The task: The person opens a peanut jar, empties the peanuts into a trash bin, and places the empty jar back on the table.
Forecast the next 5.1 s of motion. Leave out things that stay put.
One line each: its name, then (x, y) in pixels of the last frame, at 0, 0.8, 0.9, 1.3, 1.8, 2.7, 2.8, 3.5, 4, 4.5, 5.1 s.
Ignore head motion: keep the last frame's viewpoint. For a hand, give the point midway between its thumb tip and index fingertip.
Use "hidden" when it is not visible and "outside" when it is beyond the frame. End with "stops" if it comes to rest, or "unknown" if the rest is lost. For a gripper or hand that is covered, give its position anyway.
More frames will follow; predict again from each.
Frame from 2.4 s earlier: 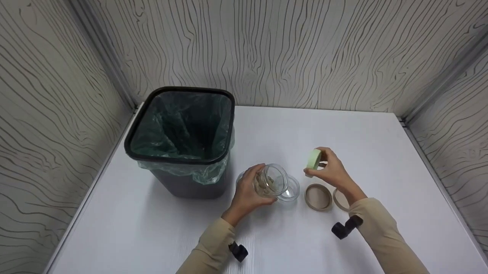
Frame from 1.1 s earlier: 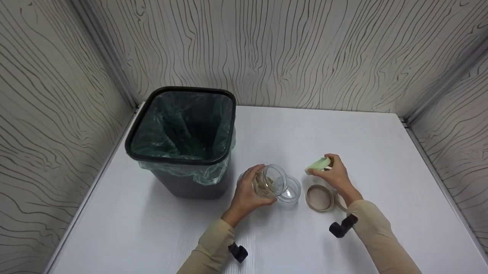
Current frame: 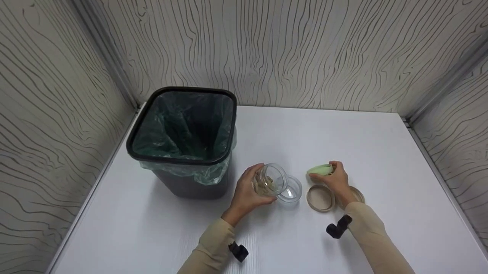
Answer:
clear plastic peanut jar: (269, 181) (268, 182) (268, 182) (268, 180) (268, 179) (268, 174) (269, 174) (275, 176) (273, 171) (265, 163) (247, 147)
left hand: (276, 187) (275, 187) (274, 188) (274, 186) (274, 186) (274, 181) (275, 181) (281, 183) (281, 180) (272, 171) (255, 155)
right hand: (327, 174) (325, 176) (324, 177) (323, 179) (323, 178) (323, 171) (321, 171) (303, 172) (294, 175) (285, 175) (275, 180)

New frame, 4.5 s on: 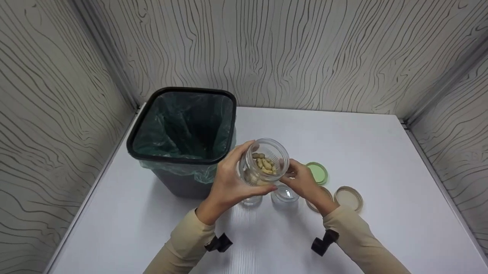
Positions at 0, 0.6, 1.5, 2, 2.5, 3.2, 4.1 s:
clear plastic peanut jar: (264, 163) (246, 147) (215, 129) (199, 125) (191, 125) (172, 123) (157, 119)
left hand: (271, 171) (254, 154) (223, 136) (207, 132) (197, 132) (181, 130) (164, 126)
right hand: (283, 176) (274, 180) (255, 179) (240, 176) (234, 167) (232, 156) (233, 156)

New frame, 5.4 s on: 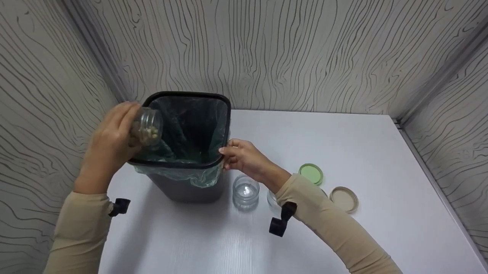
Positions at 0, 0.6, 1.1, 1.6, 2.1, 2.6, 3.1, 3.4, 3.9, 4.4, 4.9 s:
clear plastic peanut jar: (145, 126) (150, 126) (149, 123) (152, 126) (153, 125) (156, 125) (158, 126) (158, 124) (161, 126) (164, 128) (167, 130)
left hand: (145, 132) (148, 127) (148, 121) (152, 123) (152, 123) (153, 119) (158, 122) (157, 120) (160, 121) (165, 126) (171, 129)

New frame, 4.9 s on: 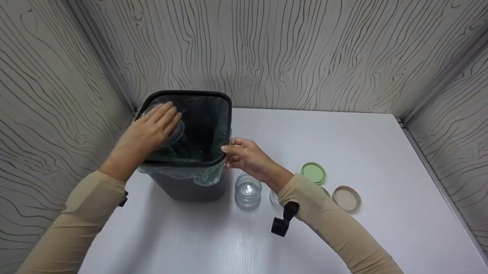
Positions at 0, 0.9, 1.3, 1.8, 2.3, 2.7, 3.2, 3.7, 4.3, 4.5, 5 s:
clear plastic peanut jar: (170, 129) (169, 126) (168, 126) (163, 122) (163, 119) (163, 118) (163, 118) (173, 121) (190, 126) (198, 128) (206, 129)
left hand: (174, 127) (168, 122) (165, 122) (165, 128) (168, 126) (169, 126) (170, 126) (182, 127) (200, 133) (207, 136) (215, 135)
right hand: (231, 156) (231, 156) (231, 157) (233, 157) (237, 159) (239, 163) (243, 169) (250, 172) (255, 175) (258, 178) (262, 180)

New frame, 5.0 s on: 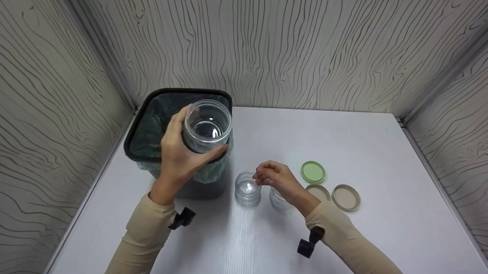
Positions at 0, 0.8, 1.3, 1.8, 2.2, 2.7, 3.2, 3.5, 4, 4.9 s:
clear plastic peanut jar: (207, 126) (225, 132) (241, 140) (254, 163) (254, 169) (262, 186) (258, 190) (258, 197) (259, 206) (259, 218)
left hand: (215, 133) (233, 137) (249, 145) (261, 167) (262, 174) (272, 191) (269, 196) (269, 201) (269, 212) (267, 224)
right hand: (263, 178) (268, 182) (275, 181) (282, 181) (284, 180) (288, 178) (289, 179) (290, 180) (290, 179) (301, 180)

